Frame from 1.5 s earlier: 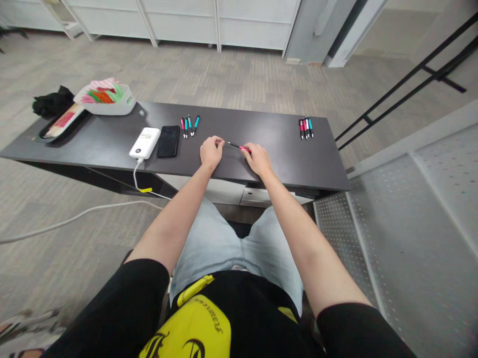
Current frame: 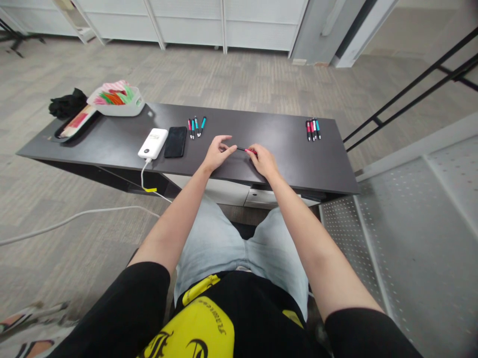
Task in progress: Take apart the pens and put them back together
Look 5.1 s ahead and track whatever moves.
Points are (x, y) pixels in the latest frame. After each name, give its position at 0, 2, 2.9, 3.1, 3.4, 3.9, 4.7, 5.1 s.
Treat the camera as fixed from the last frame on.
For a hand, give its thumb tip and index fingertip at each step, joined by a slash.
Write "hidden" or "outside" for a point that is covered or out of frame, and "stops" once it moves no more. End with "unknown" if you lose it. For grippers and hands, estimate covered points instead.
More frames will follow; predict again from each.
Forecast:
red pen with black grip: (247, 150) (245, 151) (245, 152) (245, 151) (245, 151) (244, 152) (252, 149) (261, 147)
left hand: (239, 147)/(230, 142) (238, 145)/(232, 152) (234, 146)/(234, 155) (235, 148)/(234, 154) (233, 146)/(233, 155) (235, 149)/(232, 155) (240, 154)/(237, 156) (238, 148)/(236, 154)
right hand: (247, 152)/(245, 154) (246, 152)/(244, 154) (246, 153)/(244, 155) (246, 153)/(243, 155) (246, 153)/(244, 154) (245, 153)/(242, 156) (252, 145)/(258, 143) (265, 135)/(270, 132)

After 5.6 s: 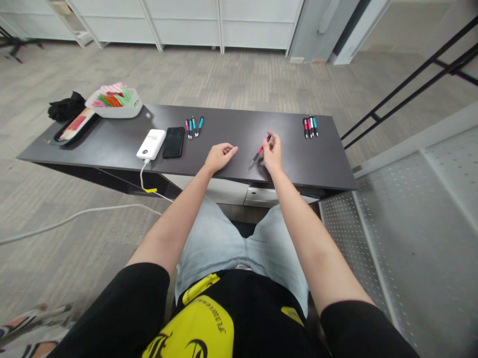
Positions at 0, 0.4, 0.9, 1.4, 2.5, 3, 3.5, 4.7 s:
red pen with black grip: (259, 152) (260, 152) (291, 133) (296, 129) hidden (303, 127) stops
left hand: (237, 148)/(233, 154) (234, 152)/(232, 145) (237, 153)/(232, 143) (237, 152)/(231, 143) (237, 152)/(232, 143) (238, 152)/(233, 143) (238, 152)/(231, 143) (187, 124)/(183, 119)
right hand: (263, 136)/(264, 132) (259, 135)/(265, 130) (277, 120)/(284, 124) (291, 128)/(297, 126) unknown

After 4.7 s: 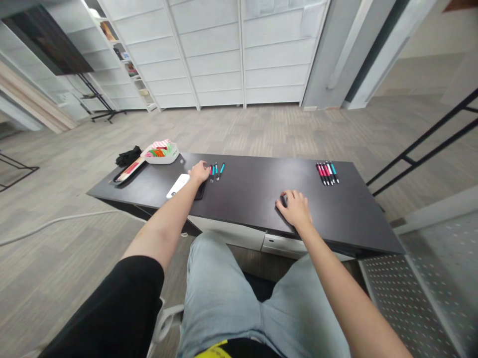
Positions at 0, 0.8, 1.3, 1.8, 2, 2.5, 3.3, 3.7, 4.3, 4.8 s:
teal pen: (222, 170) (222, 170) (232, 164) (254, 186) (256, 190) (264, 197) stops
left hand: (210, 169)/(208, 165) (219, 162)/(214, 161) (233, 165)/(232, 165) (253, 179)/(250, 174) (255, 181)/(248, 182) (264, 195)/(259, 194) (265, 199)/(268, 205) (266, 198)/(268, 205) (263, 196)/(266, 201) (262, 196)/(264, 200)
right hand: (279, 200)/(272, 196) (279, 201)/(277, 200) (279, 201)/(277, 199) (279, 199)/(278, 198) (276, 201)/(275, 198) (277, 199)/(276, 204) (279, 197)/(285, 206) (278, 198)/(279, 202) (276, 197)/(279, 200) (276, 194)/(278, 205)

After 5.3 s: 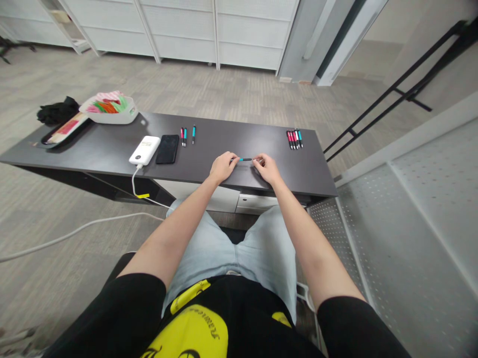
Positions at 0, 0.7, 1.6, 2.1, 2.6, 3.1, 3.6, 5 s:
small metal pen tip: hidden (256, 159) (240, 143) (232, 145) stops
left hand: (236, 159)/(238, 163) (236, 159)/(238, 162) (243, 163)/(243, 166) (243, 163)/(244, 166) (241, 161)/(244, 164) (241, 163)/(245, 164) (241, 164)/(246, 168) (242, 165)/(246, 171)
right hand: (253, 161)/(251, 162) (257, 161)/(253, 159) (243, 147)/(238, 147) (239, 147)/(236, 142) (249, 155)/(251, 167) (248, 160)/(254, 166) (244, 160)/(254, 168) (243, 164)/(251, 168)

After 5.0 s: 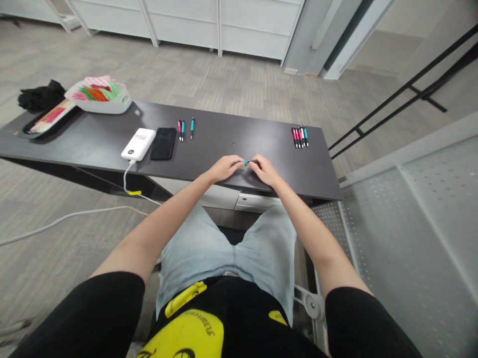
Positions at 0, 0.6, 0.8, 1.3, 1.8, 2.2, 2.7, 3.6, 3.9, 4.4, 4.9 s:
teal pen: (245, 162) (243, 160) (243, 160) (243, 160) (243, 160) (242, 158) (239, 157) (244, 160) (243, 159) (225, 145) (212, 144)
black pen grip section: (250, 162) (250, 161) (249, 159) (251, 160) (249, 160) (250, 158) (261, 154) (256, 158) (259, 155) (258, 152) (241, 145)
left hand: (243, 164)/(246, 170) (243, 162)/(247, 165) (242, 162)/(246, 164) (243, 162)/(246, 165) (242, 162)/(245, 164) (240, 160)/(244, 162) (239, 158)/(242, 161) (241, 162)/(248, 161) (241, 162)/(247, 162) (224, 150)/(225, 143) (213, 149)/(212, 146)
right hand: (244, 163)/(252, 167) (246, 157)/(254, 164) (247, 160)/(252, 160) (246, 161)/(251, 157) (244, 158)/(251, 160) (247, 157)/(255, 157) (259, 150)/(264, 152) (250, 154)/(257, 156) (256, 151)/(262, 153) (254, 152)/(263, 153) (245, 149)/(239, 149)

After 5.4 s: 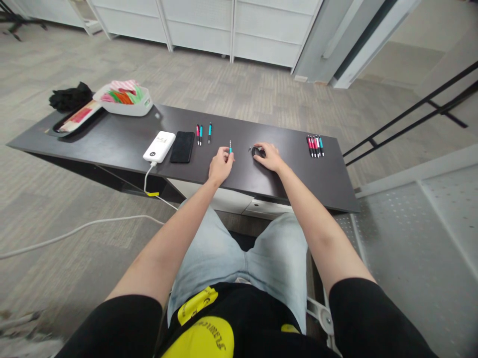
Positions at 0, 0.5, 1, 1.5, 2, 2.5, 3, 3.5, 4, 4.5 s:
teal pen: (231, 150) (231, 151) (234, 153) (239, 160) stops
small pen spring: hidden hidden hidden hidden (249, 160) (256, 157) (259, 153) stops
left hand: (231, 155)/(230, 151) (232, 156)/(232, 152) (234, 156)/(235, 153) (241, 162)/(244, 160) (242, 165)/(245, 167) stops
right hand: (255, 158)/(251, 149) (254, 157)/(249, 144) (252, 158)/(252, 142) (244, 161)/(247, 158) (243, 161)/(249, 164) (250, 154)/(256, 158) (260, 153)/(262, 153) (262, 157)/(260, 151) (259, 154)/(259, 152) (261, 145)/(264, 147)

